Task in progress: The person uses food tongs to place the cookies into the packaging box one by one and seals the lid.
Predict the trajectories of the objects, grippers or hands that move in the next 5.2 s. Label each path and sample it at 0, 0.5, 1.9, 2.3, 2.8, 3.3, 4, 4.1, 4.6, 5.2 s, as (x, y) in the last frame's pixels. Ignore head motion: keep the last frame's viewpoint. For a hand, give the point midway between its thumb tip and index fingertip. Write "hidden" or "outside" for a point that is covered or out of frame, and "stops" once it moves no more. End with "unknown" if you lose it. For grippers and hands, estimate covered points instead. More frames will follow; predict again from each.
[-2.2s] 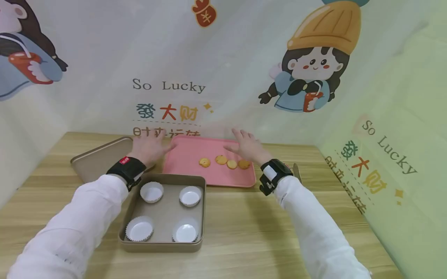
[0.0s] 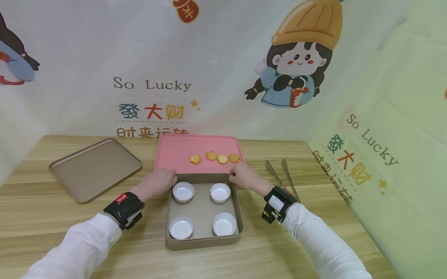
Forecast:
metal food tongs: (283, 177) (283, 177) (284, 178) (282, 174) (259, 152) (213, 149) (204, 156) stops
left hand: (173, 177) (172, 179) (171, 195) stops
right hand: (227, 176) (227, 176) (275, 182) (277, 178) (258, 160) (223, 156) (212, 161) stops

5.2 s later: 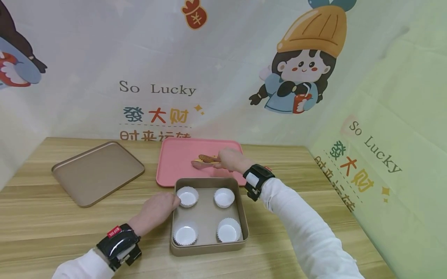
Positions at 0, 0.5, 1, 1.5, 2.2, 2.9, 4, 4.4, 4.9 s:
metal food tongs: (212, 163) (211, 161) (212, 158) (209, 184) (203, 192) (210, 183) (226, 158) stops
golden swirl cookie: (198, 161) (198, 160) (196, 157) (193, 185) (187, 193) (188, 199) stops
right hand: (213, 165) (213, 165) (216, 163) (219, 186) (212, 191) (219, 185) (226, 161) stops

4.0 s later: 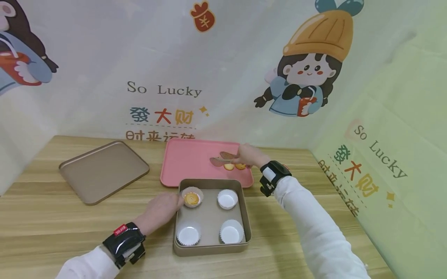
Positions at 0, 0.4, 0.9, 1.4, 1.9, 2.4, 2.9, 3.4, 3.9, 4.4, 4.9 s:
metal food tongs: (230, 159) (230, 159) (230, 159) (230, 159) (231, 161) (231, 161) (231, 160) (230, 160) (232, 157) (239, 161) (242, 189)
round speckled cookie: (219, 160) (219, 160) (219, 160) (219, 160) (219, 160) (219, 160) (218, 160) (217, 160) (218, 157) (223, 162) (227, 192)
right hand: (230, 162) (230, 161) (230, 162) (228, 163) (230, 164) (230, 164) (231, 161) (230, 161) (232, 159) (240, 164) (247, 187)

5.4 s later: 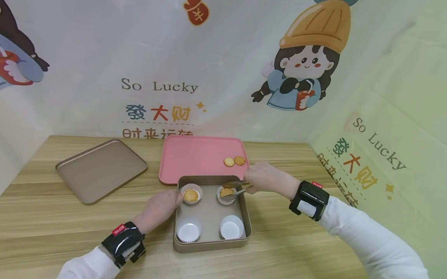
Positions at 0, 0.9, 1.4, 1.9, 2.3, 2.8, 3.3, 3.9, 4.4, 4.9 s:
metal food tongs: (239, 189) (244, 163) (246, 155) (241, 158) (240, 160) (241, 161) (241, 161) (240, 158) (235, 158) (218, 199)
pale round cookie: (229, 162) (229, 162) (229, 162) (229, 162) (228, 162) (227, 162) (228, 162) (227, 158) (218, 158) (198, 204)
right hand: (242, 183) (246, 165) (246, 158) (242, 159) (239, 160) (240, 163) (240, 162) (240, 159) (236, 160) (228, 194)

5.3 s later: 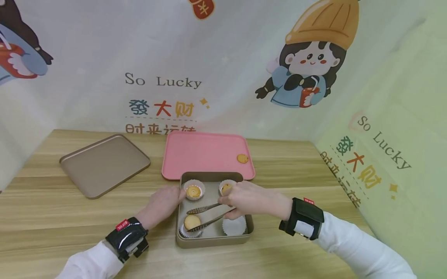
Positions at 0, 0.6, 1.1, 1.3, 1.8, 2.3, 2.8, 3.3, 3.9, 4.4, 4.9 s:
metal food tongs: (212, 214) (211, 215) (233, 172) (249, 155) (256, 154) (253, 154) stops
right hand: (220, 206) (219, 207) (237, 174) (249, 159) (256, 157) stops

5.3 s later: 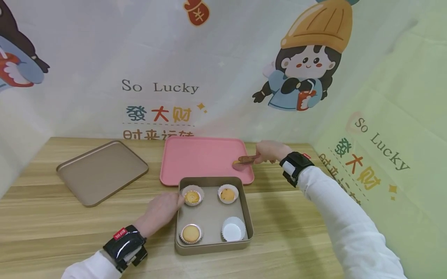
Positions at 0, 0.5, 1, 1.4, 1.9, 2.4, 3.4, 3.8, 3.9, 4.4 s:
metal food tongs: (250, 161) (250, 161) (249, 160) (251, 163) (251, 156) (252, 167) (248, 222) (248, 218) (249, 205) (276, 161)
round speckled cookie: (238, 162) (239, 162) (237, 162) (238, 163) (236, 156) (233, 168) (233, 228) stops
right hand: (250, 162) (250, 162) (250, 162) (252, 165) (249, 160) (256, 170) (256, 213) (256, 208) (257, 198) (270, 167)

